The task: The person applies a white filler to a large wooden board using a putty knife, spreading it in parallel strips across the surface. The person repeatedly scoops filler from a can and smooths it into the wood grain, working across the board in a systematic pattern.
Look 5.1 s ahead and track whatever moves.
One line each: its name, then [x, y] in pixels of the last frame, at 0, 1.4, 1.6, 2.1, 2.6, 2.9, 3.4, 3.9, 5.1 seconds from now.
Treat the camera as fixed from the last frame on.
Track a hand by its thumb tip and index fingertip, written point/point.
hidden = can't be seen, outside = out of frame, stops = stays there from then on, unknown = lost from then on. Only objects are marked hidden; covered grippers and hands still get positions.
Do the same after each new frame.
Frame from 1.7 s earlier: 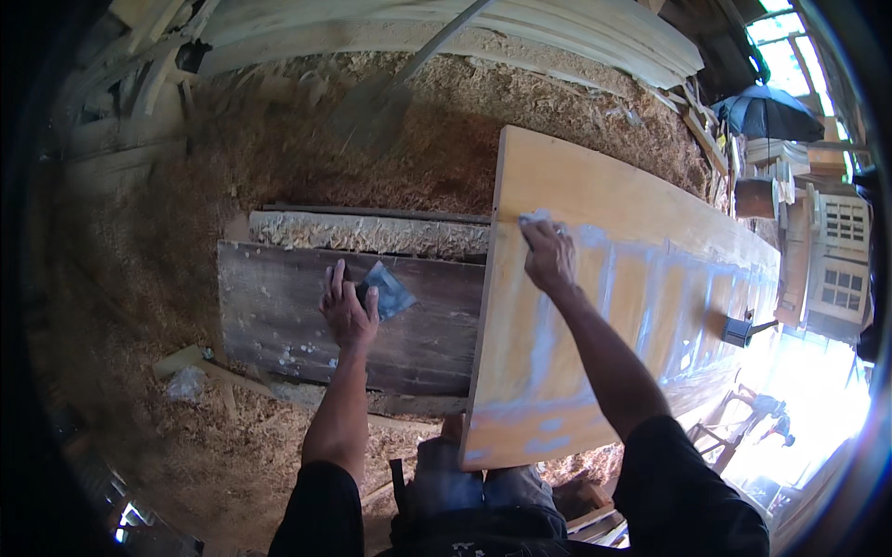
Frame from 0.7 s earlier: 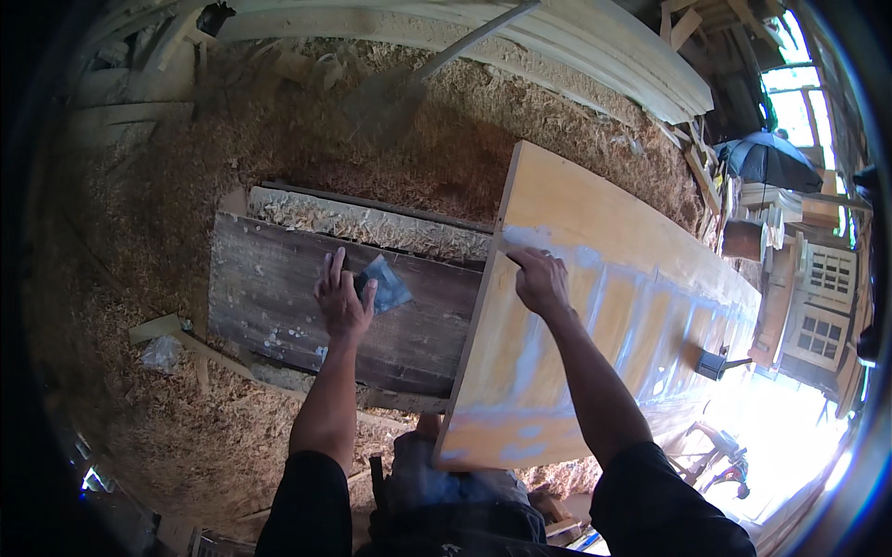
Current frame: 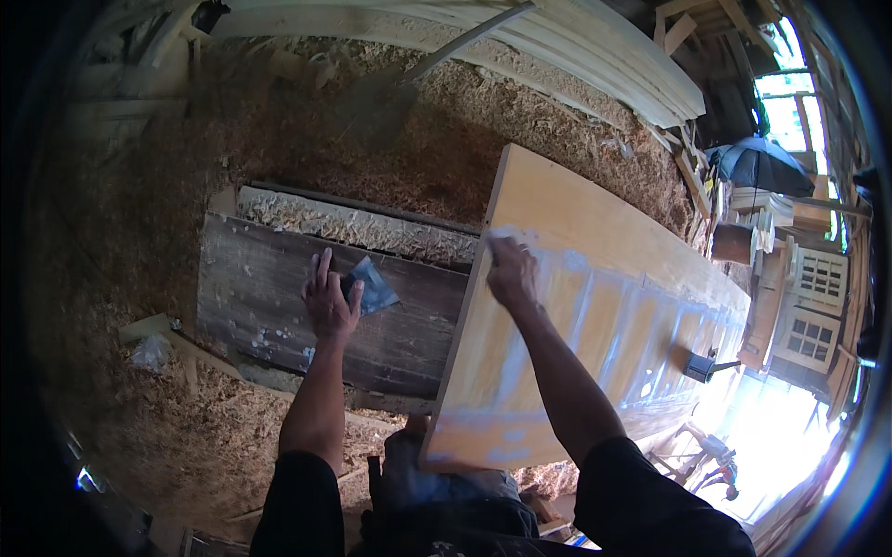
square metal scraper blade: [369, 287] [369, 288] [370, 288] [371, 288] [369, 288] [369, 287] [369, 288] [368, 287] [336, 281]
square metal scraper blade: [502, 244] [525, 236] [527, 259] [535, 245] [524, 241] [514, 240] [534, 237] [534, 237] [549, 415]
left hand: [358, 283]/[339, 278] [356, 282]/[336, 279] [357, 281]/[337, 275] [358, 283]/[339, 278] [356, 282]/[337, 277] [357, 282]/[336, 278] [357, 283]/[337, 280] [356, 282]/[337, 278] [328, 289]/[320, 284]
right hand: [504, 260]/[494, 245] [530, 258]/[521, 235] [540, 269]/[530, 251] [530, 266]/[518, 247] [529, 270]/[518, 251] [518, 270]/[508, 245] [530, 261]/[529, 241] [538, 265]/[533, 243] [556, 410]/[554, 402]

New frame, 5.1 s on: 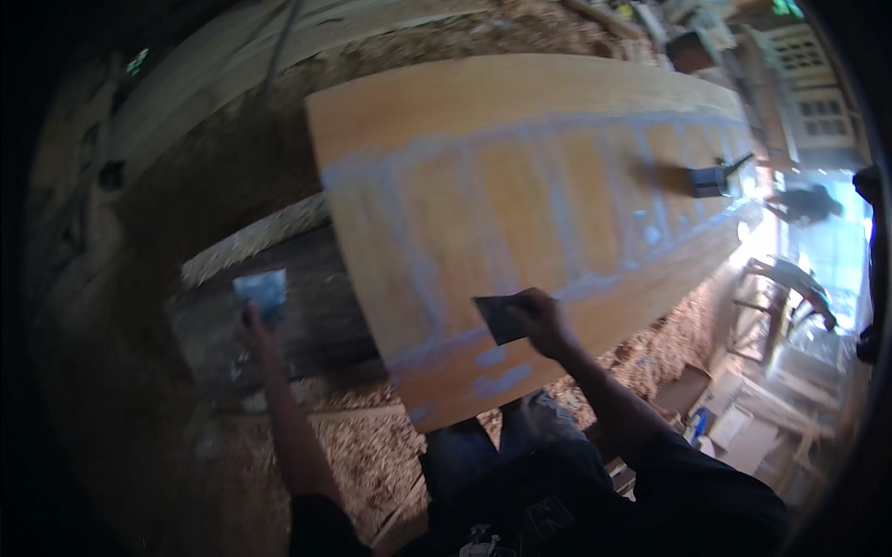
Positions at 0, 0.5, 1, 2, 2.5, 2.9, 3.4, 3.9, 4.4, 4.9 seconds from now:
square metal scraper blade: [261, 294] [477, 307] [559, 298] [528, 357] [536, 356] [579, 353] [592, 348] [570, 358] [525, 338] [583, 326]
square metal scraper blade: [503, 317] [541, 302] [575, 302] [540, 337] [593, 325] [612, 349] [601, 345] [545, 314] [573, 334] [589, 328]
left hand: [254, 303]/[254, 304] [469, 323]/[457, 308] [560, 315]/[551, 291] [513, 354]/[516, 340] [521, 362]/[520, 351] [575, 347]/[564, 345] [597, 349]/[589, 346] [567, 359]/[557, 354] [520, 366]/[498, 342] [580, 356]/[576, 326]
right hand: [506, 309]/[504, 301] [552, 297]/[542, 292] [584, 297]/[572, 286] [574, 343]/[559, 340] [596, 308]/[586, 300] [596, 327]/[582, 332] [585, 314]/[574, 315] [553, 295]/[542, 295] [581, 323]/[581, 302] [595, 320]/[588, 296]

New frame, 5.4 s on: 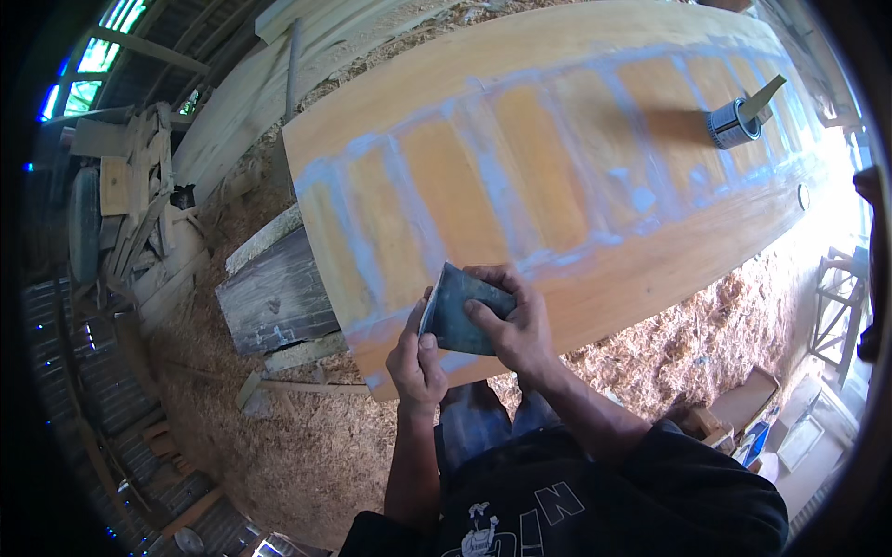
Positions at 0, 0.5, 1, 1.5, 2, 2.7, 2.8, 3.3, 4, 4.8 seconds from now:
square metal scraper blade: [431, 302] [417, 299] [403, 348] [298, 351] [298, 303] stops
square metal scraper blade: [467, 311] [452, 316] [488, 256] [357, 192] [298, 166] [317, 170] [317, 170] [319, 163] [314, 157] [314, 153]
left hand: [423, 334]/[419, 301] [419, 317]/[415, 286] [396, 352]/[395, 340] [287, 345]/[290, 345] [289, 300]/[292, 308] stops
right hand: [469, 303]/[470, 275] [449, 322]/[446, 291] [494, 249]/[489, 209] [298, 191]/[287, 196] [295, 160]/[299, 165] [313, 169]/[316, 166] [315, 164]/[318, 165] [315, 158]/[319, 161] [307, 150]/[319, 160] [312, 161]/[318, 154]

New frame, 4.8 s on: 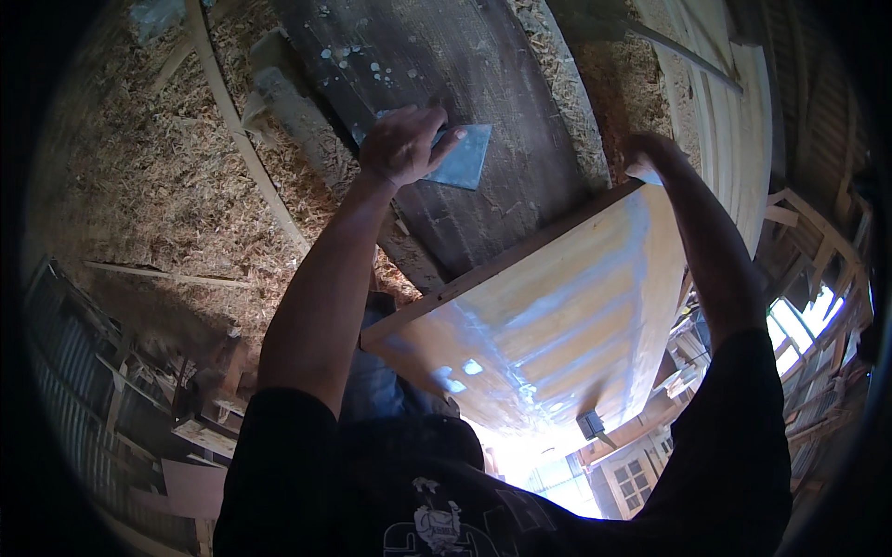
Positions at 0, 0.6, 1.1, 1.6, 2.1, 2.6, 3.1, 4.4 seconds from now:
square metal scraper blade: [461, 156] [461, 155] [463, 156] [457, 152] [424, 195] [473, 404] [491, 436] [531, 459]
square metal scraper blade: [644, 174] [631, 172] [641, 176] [624, 237] [515, 415] [511, 428] [498, 430] [529, 457]
left hand: [462, 131]/[438, 127] [460, 129]/[436, 125] [463, 131]/[437, 127] [461, 127]/[434, 120] [408, 174]/[398, 178] [462, 410]/[457, 401] [478, 445]/[473, 442] [521, 468]/[523, 461]
right hand: [637, 171]/[638, 167] [643, 166]/[638, 166] [653, 181]/[639, 181] [641, 247]/[620, 240] [523, 406]/[523, 399] [515, 438]/[514, 433] [490, 442]/[484, 431] [538, 442]/[546, 444]

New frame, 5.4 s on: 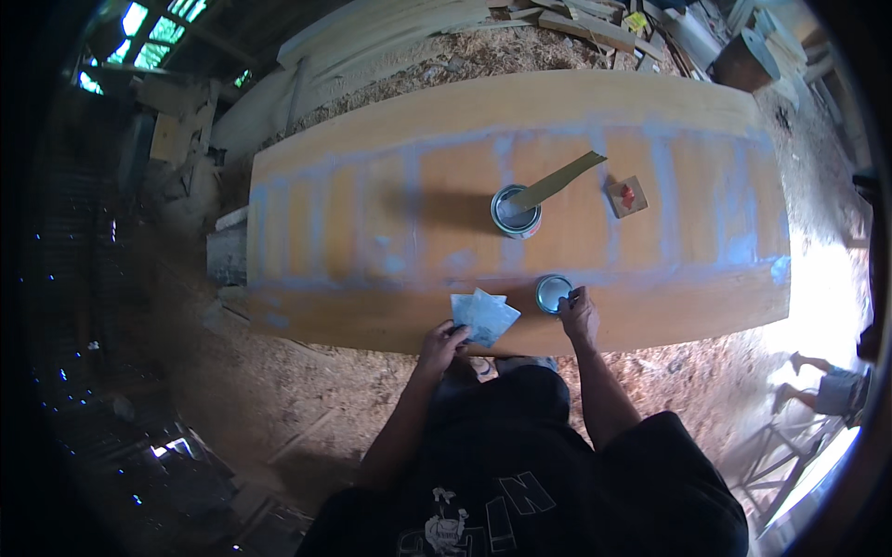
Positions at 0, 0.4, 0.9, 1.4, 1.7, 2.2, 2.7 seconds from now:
square metal scraper blade: [474, 316] [473, 309] [501, 212] [512, 214] [519, 215] [523, 216] [421, 311]
square metal scraper blade: [489, 317] [485, 314] [511, 217] [518, 220] [524, 220] [526, 220] [426, 315]
filler can with stirring stick: [516, 212] [516, 212] [516, 212] [527, 218] [525, 217] [523, 216] [436, 305]
round metal can lid: [555, 294] [581, 315] stops
small wooden square with red hardener: [626, 196] [626, 196] [626, 196] [626, 196] [622, 195] [614, 195] [535, 252]
left hand: [466, 329]/[467, 331] [460, 315]/[462, 315] [488, 216]/[483, 209] [515, 249]/[490, 185] [528, 248]/[507, 180] [524, 240]/[509, 179] [444, 327]/[397, 290]
right hand: [562, 303]/[573, 297] [592, 320]/[600, 321] [595, 323]/[603, 327] [635, 251]/[641, 251] [641, 205]/[640, 205] [629, 212]/[627, 213] [560, 257]/[559, 256]

